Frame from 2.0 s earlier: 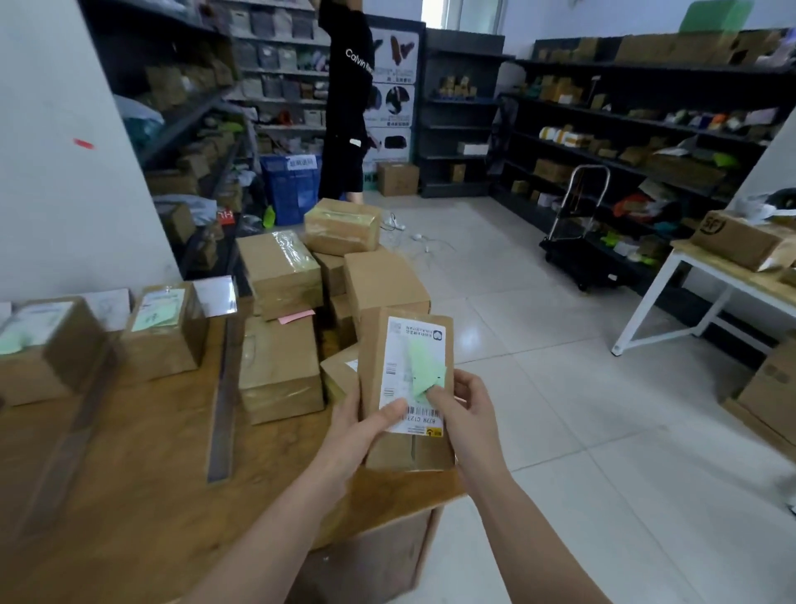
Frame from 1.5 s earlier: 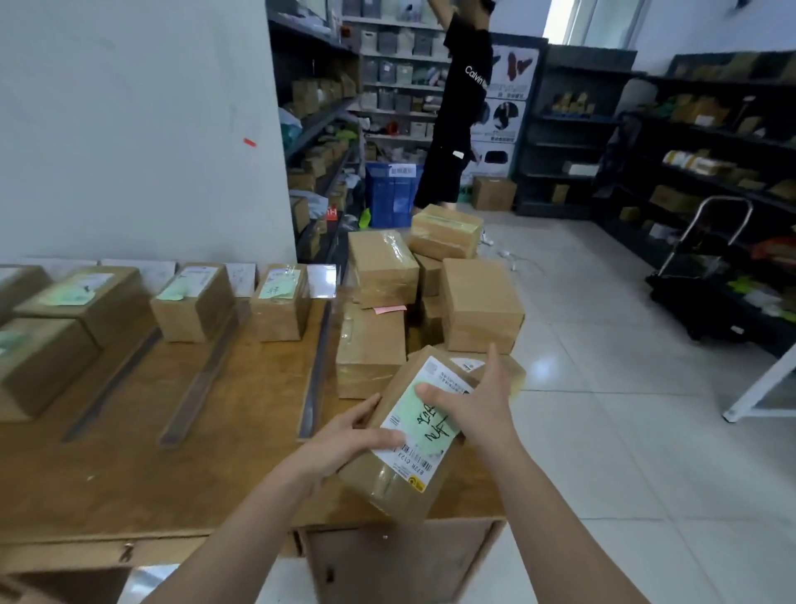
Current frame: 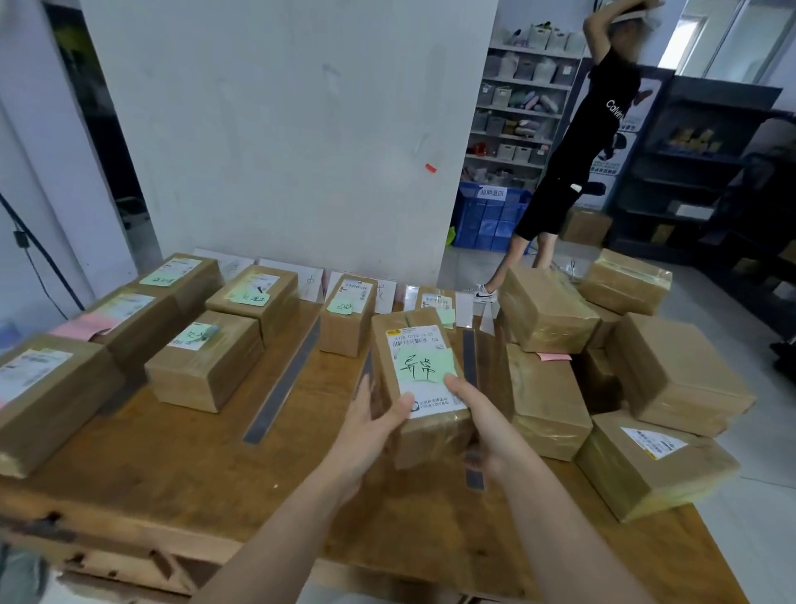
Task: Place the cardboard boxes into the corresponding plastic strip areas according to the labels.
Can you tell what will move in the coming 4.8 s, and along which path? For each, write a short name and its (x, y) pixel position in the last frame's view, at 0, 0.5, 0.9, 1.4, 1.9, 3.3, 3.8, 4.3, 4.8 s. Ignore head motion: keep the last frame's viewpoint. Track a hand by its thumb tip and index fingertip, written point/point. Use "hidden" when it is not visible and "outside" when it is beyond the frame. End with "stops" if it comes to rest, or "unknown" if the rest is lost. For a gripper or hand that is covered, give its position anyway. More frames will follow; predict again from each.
narrow cardboard box with green 异常 note: (420, 384) (437, 378) (434, 382) (428, 381) (421, 378) stops
large cardboard box with green 已完成 note: (678, 371) (678, 371) (678, 371) (678, 371) (678, 371) (686, 353) (677, 386) (648, 396) (641, 407)
left hand: (419, 388)/(378, 366) (426, 373)/(412, 354) (421, 378)/(415, 358) (415, 376)/(407, 355) (484, 340)/(480, 308) (677, 330)/(651, 320) (673, 302)/(672, 328) (681, 372)/(657, 321) (678, 380)/(681, 339)
right hand: (440, 380)/(430, 398) (456, 372)/(457, 377) (451, 382)/(451, 383) (444, 377)/(450, 379) (511, 350)/(522, 339) (770, 343)/(759, 331) (743, 329)/(740, 320) (719, 345)/(720, 311) (708, 375)/(682, 342)

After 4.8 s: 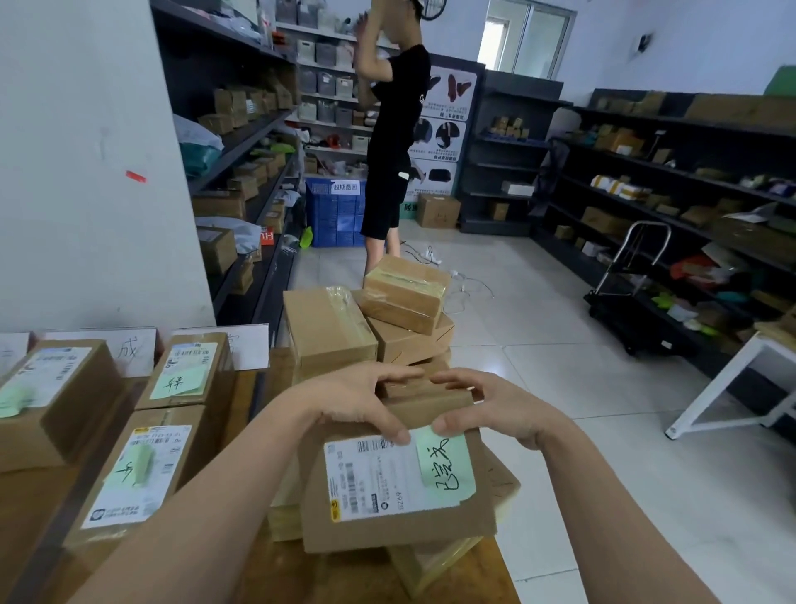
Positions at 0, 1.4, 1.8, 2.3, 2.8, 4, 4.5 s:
large cardboard box with green 已完成 note: (396, 471) (293, 415) (132, 476) outside outside outside outside
left hand: (411, 443)/(429, 373) (279, 548)/(244, 473) outside/(9, 555) outside outside outside outside
right hand: (436, 433)/(425, 381) (349, 474)/(357, 443) (171, 546)/(205, 509) outside outside outside outside

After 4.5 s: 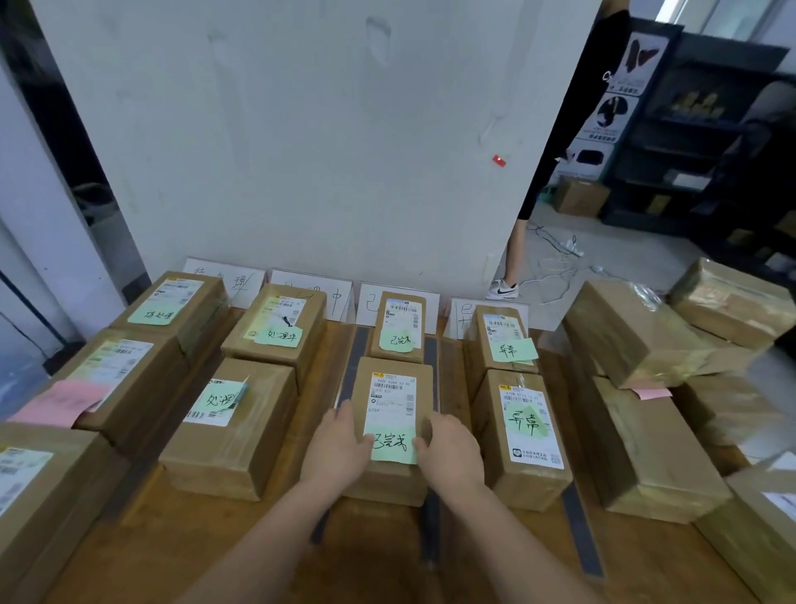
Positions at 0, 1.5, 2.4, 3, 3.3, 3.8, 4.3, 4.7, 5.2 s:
wide cardboard box with green 异常 note and torn label: (759, 523) (759, 523) (765, 511) (793, 516) (792, 521) outside outside outside (693, 597)
left hand: (372, 431)/(356, 400) outside outside/(777, 457) outside outside outside/(777, 505) outside/(793, 521) outside/(793, 553) outside
right hand: (413, 431)/(419, 424) outside outside outside outside outside outside outside outside

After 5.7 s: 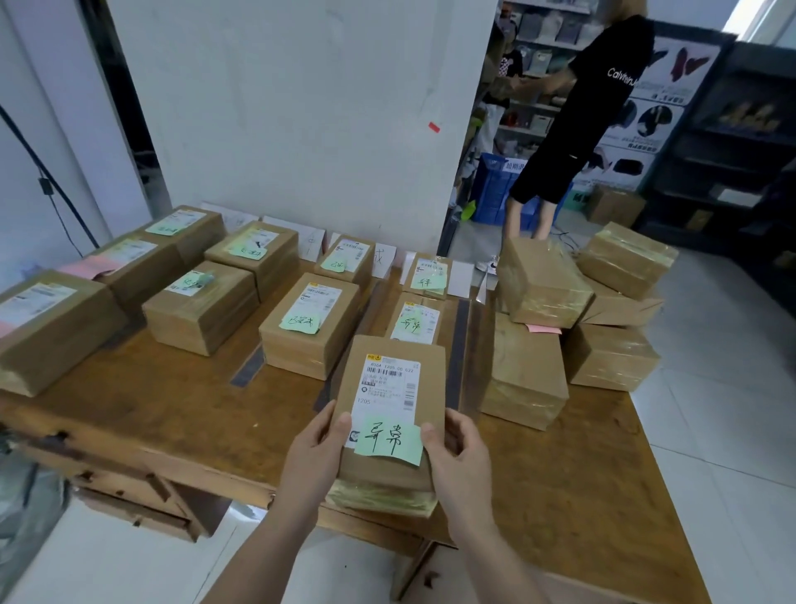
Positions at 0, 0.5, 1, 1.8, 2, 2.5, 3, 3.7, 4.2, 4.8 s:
wide cardboard box with green 异常 note and torn label: (389, 421) (391, 433) (394, 426) (385, 399) stops
cardboard box with pink 待处理 note: (542, 280) (542, 280) (542, 280) (542, 280) (542, 280) (545, 278) (543, 296) (555, 328) (552, 325) (522, 313)
left hand: (349, 415)/(345, 401) (358, 418)/(353, 411) (362, 412)/(356, 401) (515, 319)/(502, 282) (544, 307)/(535, 278) (546, 295)/(533, 275) (532, 290)/(504, 299) (539, 315)/(527, 318) (544, 313)/(520, 316) (506, 330)/(493, 309)
right hand: (426, 424)/(435, 407) (426, 433)/(429, 423) (420, 427)/(422, 417) (549, 333)/(564, 317) (572, 312)/(583, 302) (577, 301)/(591, 291) (585, 285)/(592, 284) (591, 317)/(599, 299) (601, 333)/(595, 331) (581, 341)/(591, 318)

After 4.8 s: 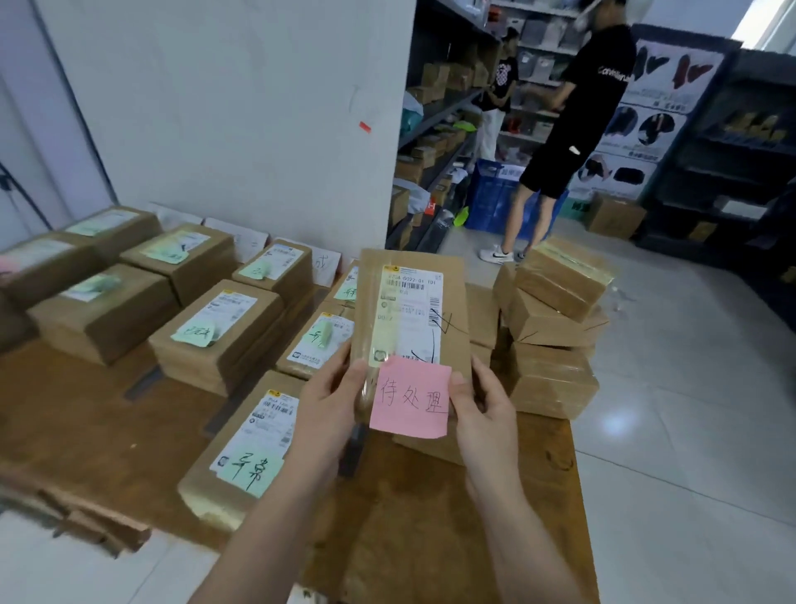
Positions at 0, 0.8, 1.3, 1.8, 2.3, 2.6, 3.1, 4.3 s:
cardboard box with pink 待处理 note: (413, 334) (16, 404) outside outside outside outside (34, 163) (24, 164)
left hand: (363, 357)/(357, 331) outside outside outside outside outside (15, 162)/(28, 160) (60, 179)/(73, 161)
right hand: (455, 372)/(471, 346) (81, 436)/(109, 385) outside outside outside (4, 184)/(35, 178) (58, 174)/(80, 169) (86, 212)/(117, 196)

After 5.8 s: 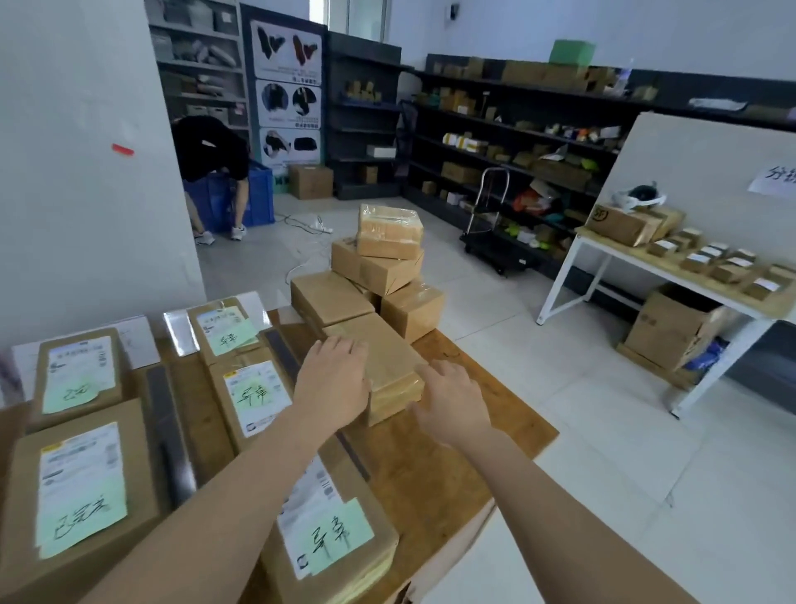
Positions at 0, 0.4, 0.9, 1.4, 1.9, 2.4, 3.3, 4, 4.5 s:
taped cardboard box with green 已完成 note: (377, 361) (377, 361) (383, 376) (417, 394) (419, 384) (414, 398) (416, 405) (392, 368) (302, 424)
left hand: (373, 372)/(367, 334) (389, 369)/(379, 357) (415, 370)/(398, 363) (458, 381)/(418, 373) (433, 368)/(416, 378) (419, 370)/(414, 393) (448, 407)/(414, 403) (457, 392)/(412, 393) (413, 453)/(341, 464)
right hand: (409, 397)/(414, 361) (418, 371)/(421, 347) (435, 355)/(434, 354) (470, 364)/(468, 376) (470, 344)/(462, 349) (453, 377)/(452, 375) (462, 383)/(456, 371) (476, 357)/(463, 341) (421, 408)/(403, 383)

